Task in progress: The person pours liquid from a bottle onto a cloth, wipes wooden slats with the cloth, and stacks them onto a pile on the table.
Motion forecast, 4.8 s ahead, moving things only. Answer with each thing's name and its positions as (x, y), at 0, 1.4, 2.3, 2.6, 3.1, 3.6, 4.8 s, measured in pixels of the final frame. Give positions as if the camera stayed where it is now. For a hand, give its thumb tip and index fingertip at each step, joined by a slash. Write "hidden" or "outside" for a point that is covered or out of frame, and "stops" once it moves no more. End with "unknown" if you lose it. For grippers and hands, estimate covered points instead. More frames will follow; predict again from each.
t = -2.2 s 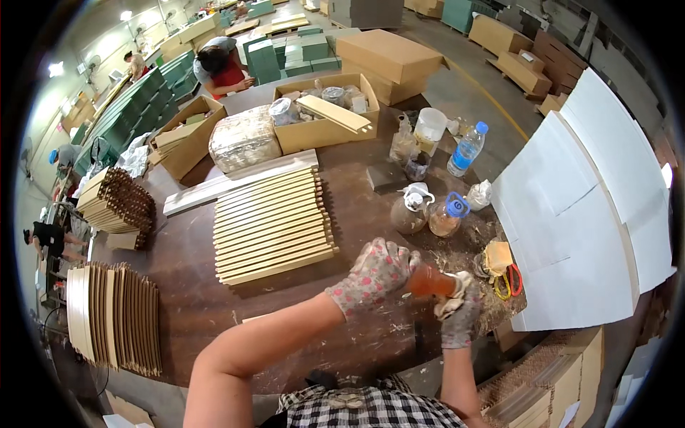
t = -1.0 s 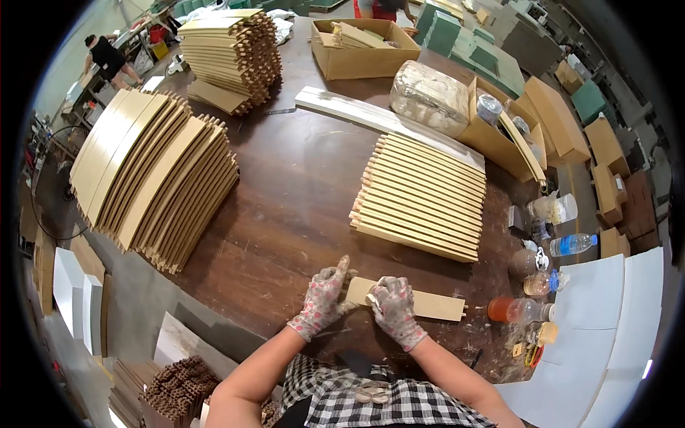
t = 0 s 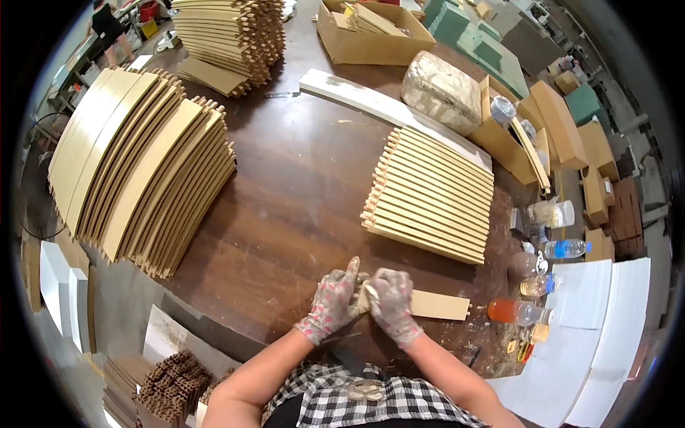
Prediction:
stained white cloth: (369, 293) (460, 314) (415, 311) (440, 309) (355, 301) (366, 296) (382, 317)
pair of wooden slats: (412, 303) (410, 295) (394, 307) (393, 308) (401, 309) stops
left hand: (363, 304)/(354, 259) (361, 301)/(367, 265) (340, 314)/(348, 280) (340, 315)/(349, 281) (341, 314)/(343, 266) (342, 314)/(344, 266) (368, 315)/(373, 319)
right hand: (368, 290)/(371, 285) (462, 308)/(466, 303) (410, 311)/(412, 305) (434, 312)/(437, 307) (361, 303)/(363, 299) (363, 302)/(365, 298) (376, 324)/(376, 317)

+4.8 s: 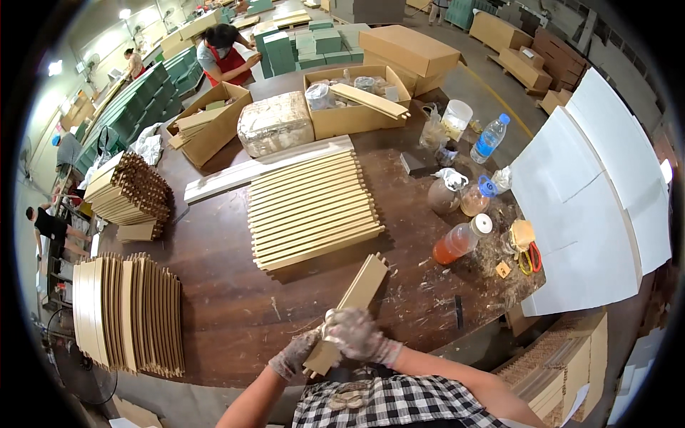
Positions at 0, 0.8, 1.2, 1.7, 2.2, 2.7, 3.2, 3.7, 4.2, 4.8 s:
stained white cloth: (332, 325) (340, 328) (354, 352) (344, 332) (395, 252) (386, 249) (417, 296) (432, 299) (287, 330) (393, 286)
pair of wooden slats: (347, 314) (350, 307) (302, 272) (113, 299) hidden hidden hidden hidden hidden hidden
bundle of wooden slats: hidden hidden hidden hidden (325, 241) (320, 243) (333, 299) (343, 314) (347, 312) (340, 315)
left hand: (317, 330)/(334, 330) (331, 322)/(346, 316) (294, 325)/(290, 292) (139, 331)/(126, 315) (281, 275)/(248, 249) (291, 271)/(263, 242) (287, 317)/(272, 289) (293, 340)/(267, 311) (302, 339)/(283, 310) (304, 339)/(287, 314)
right hand: (331, 333)/(326, 328) (339, 340)/(331, 334) (351, 360)/(340, 356) (341, 335)/(336, 329) (382, 245)/(399, 215) (370, 247)/(381, 202) (400, 291)/(395, 273) (415, 290)/(410, 281) (297, 328)/(294, 322) (388, 285)/(389, 278)

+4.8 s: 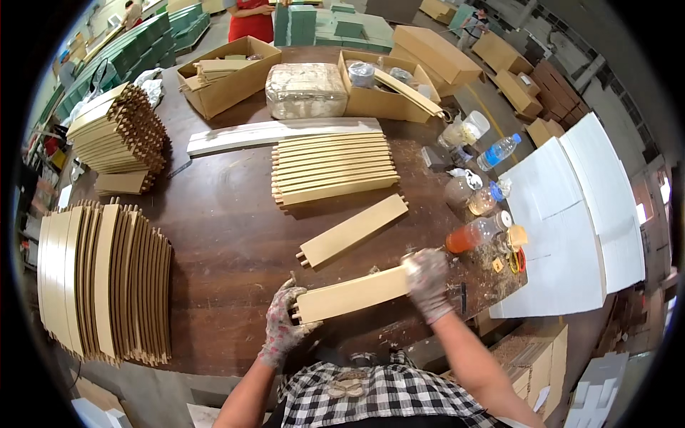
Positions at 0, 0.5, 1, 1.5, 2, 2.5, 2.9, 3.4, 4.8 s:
stained white cloth: (413, 269) (444, 276) (463, 282) (357, 292) (486, 276) (494, 227) (506, 247) (519, 233) (413, 289)
left hand: (320, 320)/(303, 291) (338, 313)/(335, 274) (337, 323)/(341, 296) (317, 328)/(303, 292) (376, 327)/(371, 288) (464, 248)/(452, 215) (459, 253)/(465, 228) (472, 243)/(477, 220) (361, 317)/(371, 284)
right hand: (408, 267)/(411, 260) (443, 276)/(448, 264) (464, 273)/(464, 268) (358, 293)/(360, 283) (486, 271)/(490, 263) (497, 225)/(502, 214) (506, 243)/(507, 235) (516, 230)/(520, 220) (413, 285)/(419, 277)

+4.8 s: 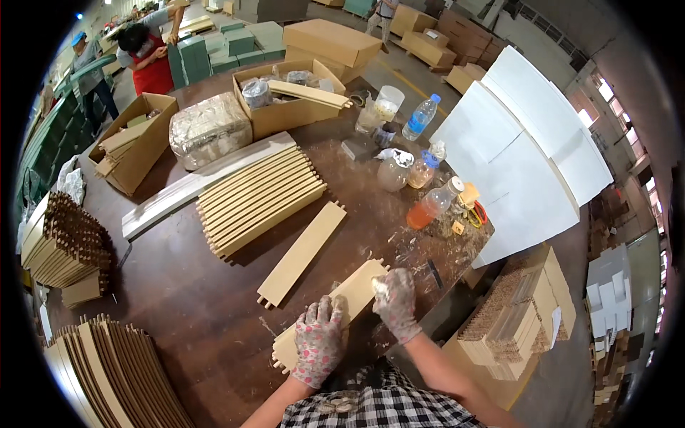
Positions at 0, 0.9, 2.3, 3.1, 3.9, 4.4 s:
stained white cloth: (380, 287) (402, 251) (339, 300) (292, 345) (401, 264) (313, 203)
bundle of wooden slats: (331, 315) (332, 313) (334, 307) (338, 299) (329, 294) (329, 294)
few wooden slats: hidden hidden hidden hidden (305, 292) (315, 314)
left hand: (342, 333)/(336, 300) (345, 331)/(326, 290) (311, 354)/(268, 320) (308, 350)/(257, 316) (314, 313)/(312, 294) (297, 324)/(325, 305)
right hand: (378, 283)/(381, 273) (395, 248)/(397, 244) (336, 303)/(334, 297) (301, 339)/(291, 333) (402, 270)/(401, 258) (308, 217)/(297, 198)

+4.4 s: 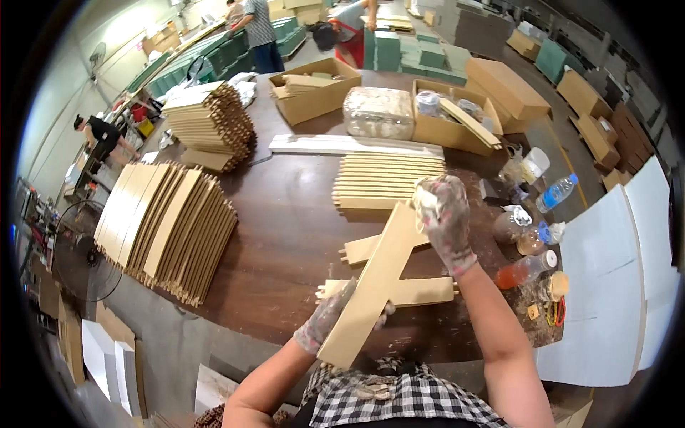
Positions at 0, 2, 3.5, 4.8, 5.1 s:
stained white cloth: (426, 202) (364, 302) (398, 298) (352, 314) (349, 314)
left hand: (351, 278)/(383, 286) (346, 315)/(340, 285) (345, 320)/(341, 278) (344, 317)/(325, 271) (344, 316)/(327, 271)
right hand: (416, 211)/(416, 190) (369, 307)/(368, 294) (402, 300)/(405, 289) (349, 319)/(340, 311) (347, 318)/(338, 308)

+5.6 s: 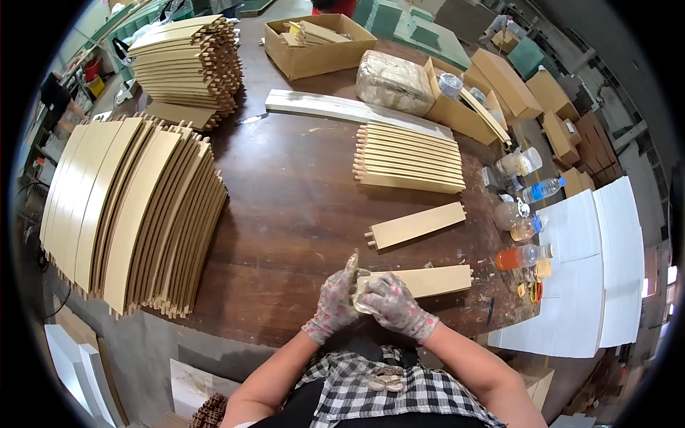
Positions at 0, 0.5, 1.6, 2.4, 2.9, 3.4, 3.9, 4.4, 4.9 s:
stained white cloth: (365, 299) (371, 302) (493, 295) (532, 287) (540, 259) (541, 265) (440, 283) (457, 289) (465, 289)
bundle of wooden slats: (413, 284) (412, 285) (426, 281) (467, 286) (467, 286) (467, 286) (408, 282) stops
left hand: (372, 300)/(354, 253) (373, 300)/(356, 255) (386, 305)/(395, 270) (495, 277)/(507, 254) (490, 259)/(501, 241) (471, 264)/(484, 239) (405, 299)/(423, 266) (407, 304)/(427, 273) (406, 304)/(425, 272)
right hand: (372, 309)/(363, 300) (373, 308)/(365, 301) (490, 289)/(496, 283) (536, 283)/(536, 278) (533, 262)/(545, 255) (536, 267)/(547, 257) (442, 286)/(449, 279) (450, 289)/(459, 285) (460, 289)/(466, 281)

